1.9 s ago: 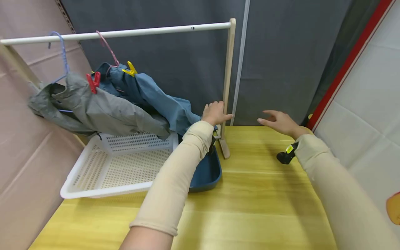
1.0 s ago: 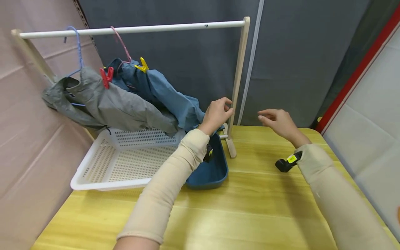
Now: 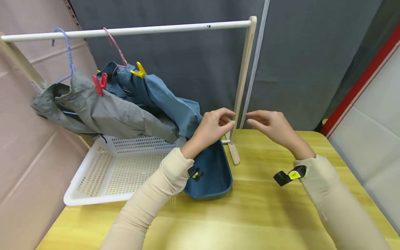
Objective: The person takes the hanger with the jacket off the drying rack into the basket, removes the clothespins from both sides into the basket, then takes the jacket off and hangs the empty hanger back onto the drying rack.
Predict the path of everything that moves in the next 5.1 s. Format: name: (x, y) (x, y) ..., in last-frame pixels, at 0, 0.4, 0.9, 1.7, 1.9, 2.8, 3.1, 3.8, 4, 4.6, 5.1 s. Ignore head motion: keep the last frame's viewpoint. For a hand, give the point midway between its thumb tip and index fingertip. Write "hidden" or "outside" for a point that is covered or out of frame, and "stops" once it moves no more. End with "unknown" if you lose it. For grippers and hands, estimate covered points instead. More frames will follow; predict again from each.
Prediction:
left hand: (236, 119) (228, 125) (210, 133) (161, 134) (154, 134) (114, 134) (105, 136) (77, 131) (72, 127) (54, 124) (37, 117)
right hand: (248, 118) (238, 121) (225, 123) (217, 122) (216, 121) (204, 115) (201, 113) (198, 103) (195, 100) (190, 95) (187, 94)

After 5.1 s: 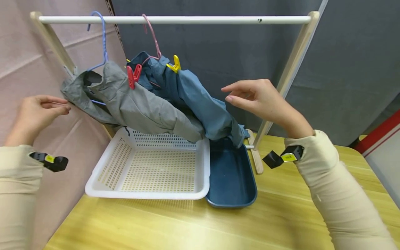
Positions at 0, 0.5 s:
left hand: (66, 105) (64, 95)

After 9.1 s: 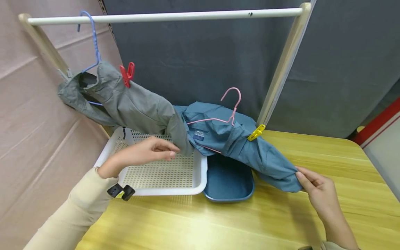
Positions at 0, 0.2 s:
left hand: (173, 151) (172, 129)

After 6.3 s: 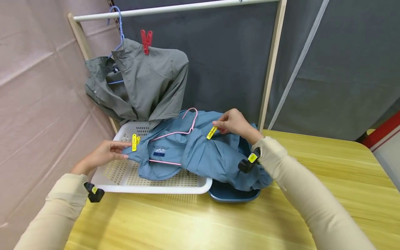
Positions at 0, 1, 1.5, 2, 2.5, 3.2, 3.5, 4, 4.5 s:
blue jacket: (201, 153) (200, 149) (202, 148) (203, 146) (203, 144) (203, 145) (203, 145) (204, 145) (200, 144)
yellow clothespin: (212, 132) (230, 166) (225, 184) (222, 181) (225, 185) stops
right hand: (215, 126) (231, 164) (223, 185) (220, 186) (219, 185) (216, 187) (218, 185) (216, 177) (207, 163)

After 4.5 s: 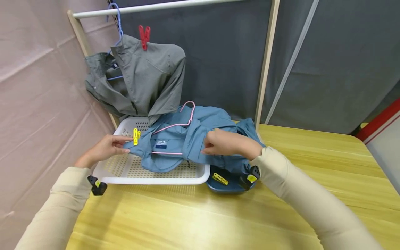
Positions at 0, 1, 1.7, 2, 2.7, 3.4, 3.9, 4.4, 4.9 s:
blue jacket: (199, 139) (210, 121) (213, 129) (213, 128) (214, 129) (214, 129) (189, 143) (201, 144) (194, 142)
yellow clothespin: (136, 137) (136, 137) (135, 132) (136, 133) (138, 133) (140, 128) (154, 121) (184, 124) (204, 138)
right hand: (205, 156) (142, 135) (136, 129) (128, 127) (133, 125) (136, 118) (152, 113) (186, 116) (206, 131)

